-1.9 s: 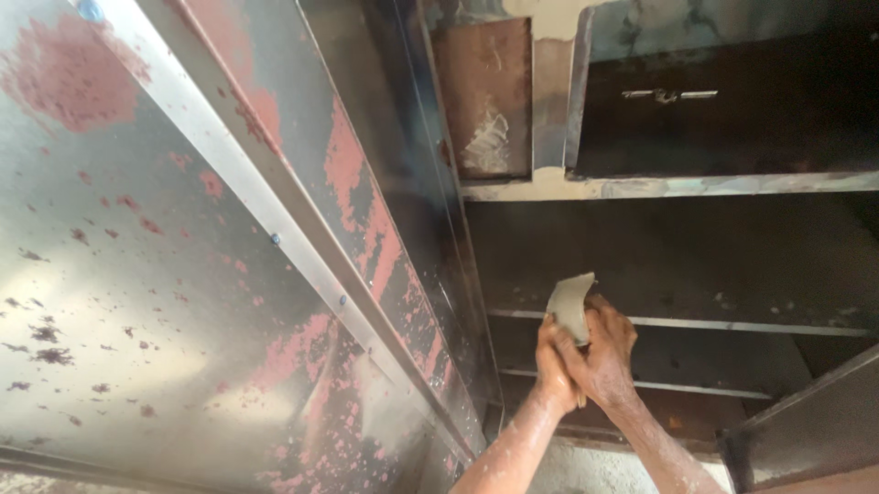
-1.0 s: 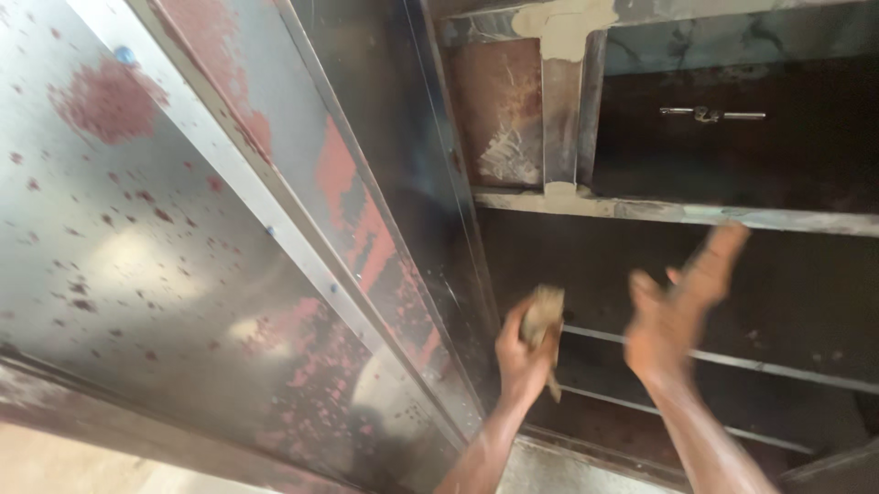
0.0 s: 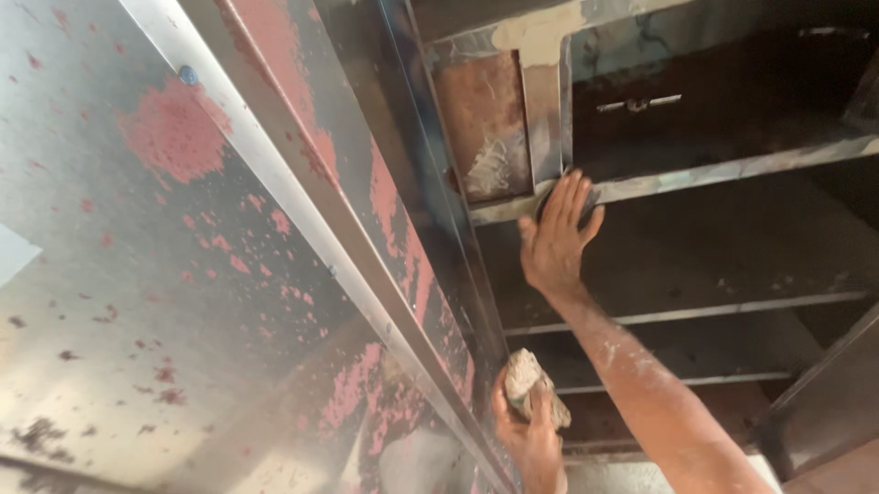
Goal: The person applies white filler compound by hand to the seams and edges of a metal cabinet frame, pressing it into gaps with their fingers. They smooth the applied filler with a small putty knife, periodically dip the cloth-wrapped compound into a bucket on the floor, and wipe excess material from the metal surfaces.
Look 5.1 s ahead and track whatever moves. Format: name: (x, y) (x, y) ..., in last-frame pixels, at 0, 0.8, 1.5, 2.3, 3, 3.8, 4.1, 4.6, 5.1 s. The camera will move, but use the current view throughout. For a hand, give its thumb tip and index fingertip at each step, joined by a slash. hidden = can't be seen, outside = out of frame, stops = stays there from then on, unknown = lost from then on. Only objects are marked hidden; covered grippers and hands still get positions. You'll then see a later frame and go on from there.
gray sandpaper piece: (560, 200) (604, 151) (579, 242) (580, 219) (580, 201) (543, 153) (551, 140) stops
crumpled beige rag: (530, 384) (536, 358) (514, 288) (514, 314) (523, 313) (532, 292) (536, 294) (545, 286) (543, 283)
left hand: (543, 385)/(515, 366) (542, 357)/(517, 336) (521, 284)/(490, 266) (517, 311)/(488, 295) (526, 310)/(497, 295) (538, 286)/(512, 282) (541, 290)/(515, 283) (549, 278)/(524, 273) (544, 275)/(520, 271)
right hand: (529, 197)/(571, 159) (539, 188)/(584, 153) (547, 263)/(581, 223) (738, 283)/(838, 243) (563, 245)/(546, 192) (592, 195)/(534, 185) (583, 182)/(536, 174) (579, 171)/(534, 167) (586, 170)/(543, 169)

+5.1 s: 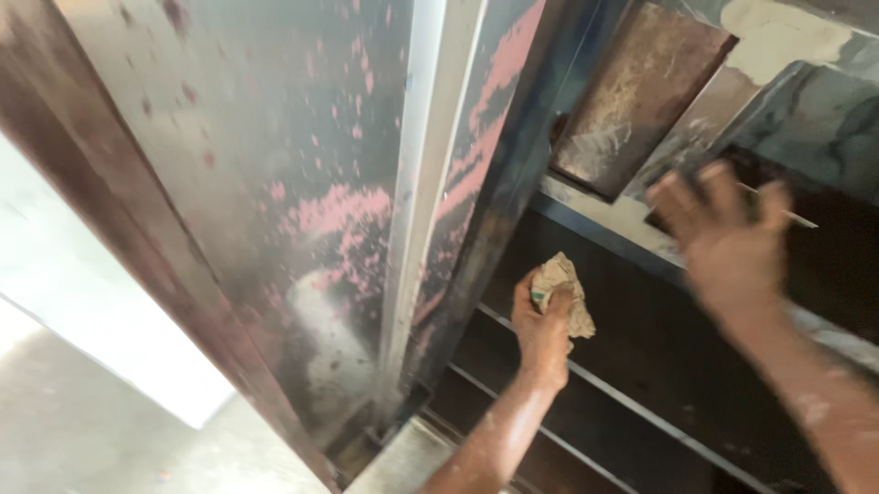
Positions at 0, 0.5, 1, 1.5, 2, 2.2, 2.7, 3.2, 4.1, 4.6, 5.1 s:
gray sandpaper piece: (684, 185) (672, 171) (688, 179) (676, 163) (616, 217) (597, 240) (624, 398) (654, 409) (666, 270) (686, 295) (699, 289)
crumpled beige rag: (562, 292) (570, 293) (557, 292) (566, 295) (550, 288) (558, 282) (624, 258) (614, 270) (571, 265) (585, 269) (588, 272)
left hand: (570, 287)/(550, 269) (578, 286)/(560, 267) (562, 286)/(544, 264) (574, 292)/(556, 271) (560, 283)/(542, 261) (573, 285)/(554, 257) (629, 287)/(634, 254) (594, 286)/(621, 262) (561, 282)/(573, 252) (581, 282)/(587, 258) (585, 283)/(587, 260)
right hand: (685, 230)/(649, 199) (659, 233)/(635, 197) (657, 237)/(647, 197) (639, 236)/(624, 198) (617, 261)/(597, 229) (603, 293)/(591, 249) (626, 407)/(664, 388) (644, 400)/(696, 405) (613, 265)/(658, 249) (609, 289)/(660, 255) (620, 285)/(665, 256)

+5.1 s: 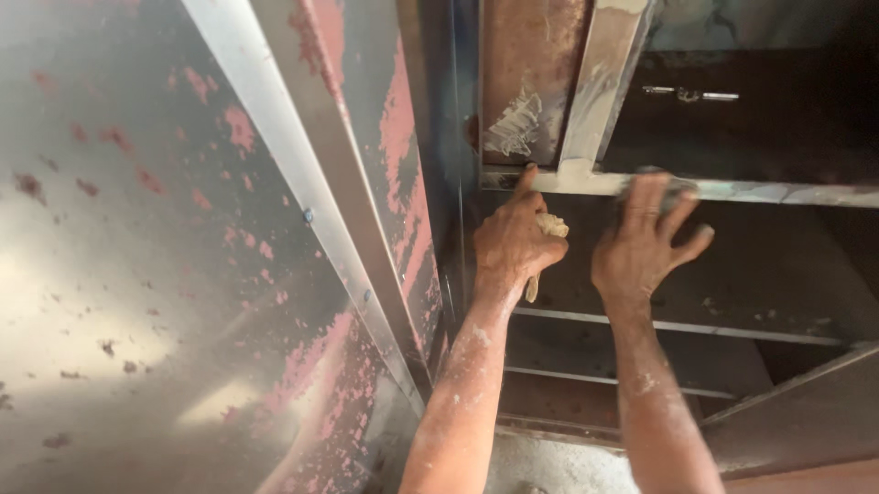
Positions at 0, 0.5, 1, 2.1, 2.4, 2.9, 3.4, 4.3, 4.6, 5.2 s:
gray sandpaper piece: (651, 195) (643, 193) (628, 187) (657, 179) (609, 191) (614, 174) (715, 182) (768, 222) (688, 237) (558, 235)
crumpled beige rag: (549, 229) (548, 230) (557, 233) (557, 237) (560, 238) (560, 237) (560, 237) (579, 228) (531, 228) (584, 286)
left hand: (552, 240)/(543, 218) (548, 241)/(539, 221) (558, 241)/(548, 219) (558, 248)/(549, 226) (561, 245)/(548, 228) (561, 238)/(551, 227) (556, 242)/(548, 229) (579, 240)/(570, 177) (531, 233)/(501, 165) (575, 263)/(559, 243)
right hand: (583, 224)/(609, 180) (579, 224)/(597, 177) (587, 224)/(599, 174) (600, 226)/(616, 173) (601, 219)/(613, 177) (611, 226)/(611, 168) (657, 214)/(686, 159) (765, 248)/(797, 211) (708, 254)/(709, 228) (584, 251)/(581, 243)

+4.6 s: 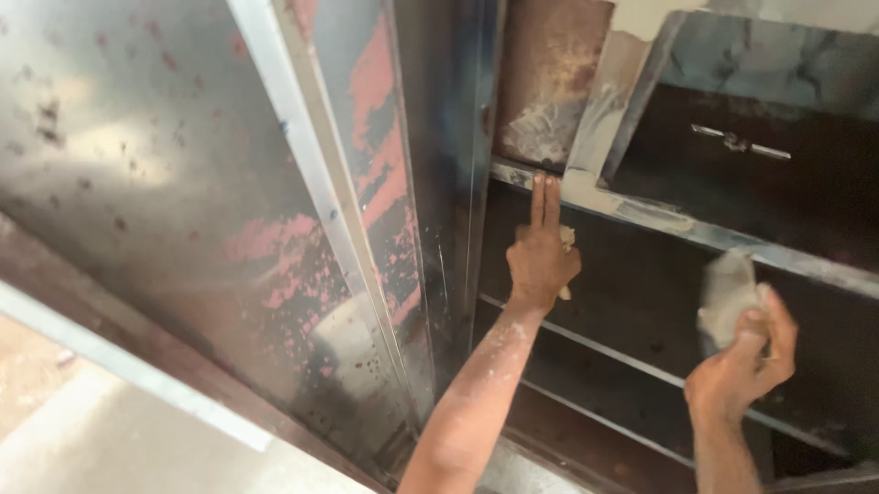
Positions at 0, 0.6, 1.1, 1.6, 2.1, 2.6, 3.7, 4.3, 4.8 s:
gray sandpaper piece: (729, 296) (593, 256) (534, 249) (507, 256) (541, 198) (505, 175) (514, 183) (516, 180) (508, 182)
crumpled beige rag: (566, 242) (603, 313) (611, 271) (540, 182) (716, 154) (713, 159) (657, 166) (687, 148) (690, 145)
left hand: (566, 247)/(553, 174) (599, 286)/(591, 264) (530, 259)/(522, 220) (516, 265)/(491, 238) (568, 224)/(541, 171) (540, 214)/(521, 167) (547, 224)/(541, 176) (542, 220)/(535, 173) (542, 220)/(541, 168)
right hand: (744, 319)/(756, 294) (613, 279)/(615, 272) (602, 282)/(628, 253) (543, 214)/(529, 200) (711, 171)/(723, 144) (710, 175)/(723, 150) (656, 185)/(669, 157) (672, 155)/(693, 140) (675, 156)/(697, 135)

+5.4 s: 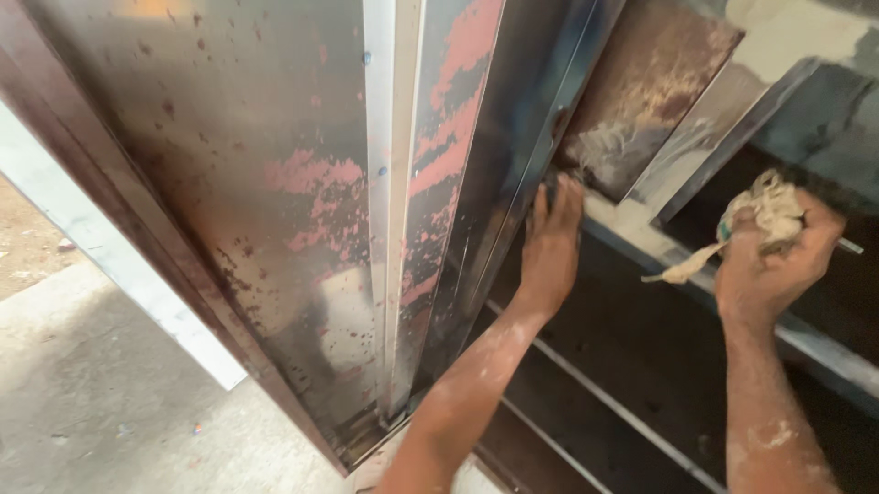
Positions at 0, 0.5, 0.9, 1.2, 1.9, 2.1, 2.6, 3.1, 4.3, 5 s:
gray sandpaper piece: (560, 188) (580, 216) (551, 191) (557, 195) (612, 216) (644, 271) (590, 346) outside outside outside
crumpled beige rag: (766, 211) (772, 204) (769, 204) (767, 205) (774, 202) (781, 200) (628, 385) outside outside outside
left hand: (582, 245)/(598, 198) (588, 248)/(597, 200) (580, 234)/(579, 194) (585, 249)/(590, 197) (615, 272)/(628, 220) (638, 315)/(657, 269) (555, 331)/(584, 337) outside outside outside
right hand: (751, 217)/(785, 201) (757, 213)/(795, 198) (753, 210)/(789, 195) (747, 207)/(786, 194) (758, 208)/(795, 194) (762, 203)/(800, 188) (627, 380)/(653, 366) outside outside outside

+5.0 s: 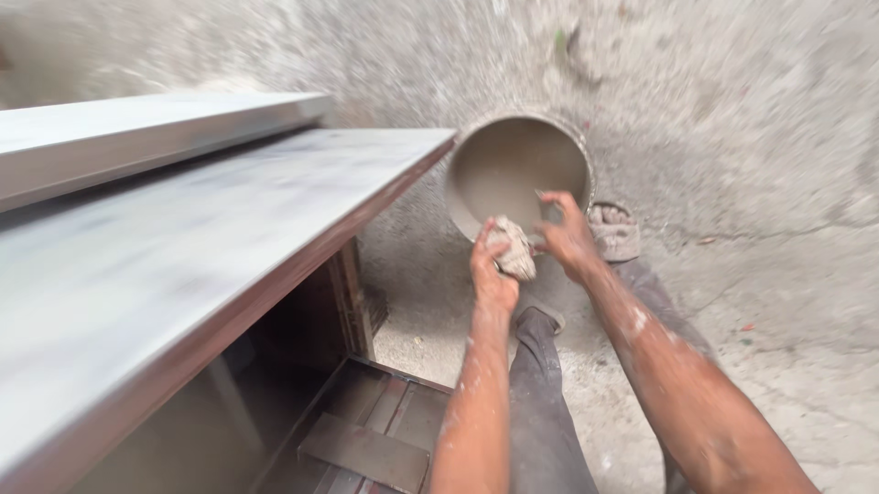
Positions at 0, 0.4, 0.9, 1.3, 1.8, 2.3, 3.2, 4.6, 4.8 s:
gray sandpaper piece: (552, 220) (539, 214) (525, 209) (534, 229) (504, 270) (486, 337) outside outside outside
crumpled beige rag: (511, 248) (517, 216) (511, 192) (500, 244) (491, 268) (467, 313) outside hidden outside
left hand: (506, 227)/(491, 195) (497, 173)/(510, 168) (496, 166)/(511, 156) (474, 217)/(504, 179) (459, 238)/(496, 208) (443, 280)/(481, 262) outside outside outside
right hand: (532, 209)/(530, 186) (525, 171)/(526, 168) (513, 206)/(525, 191) (533, 265)/(539, 206) (464, 287)/(496, 219) (420, 363)/(478, 249) outside outside outside

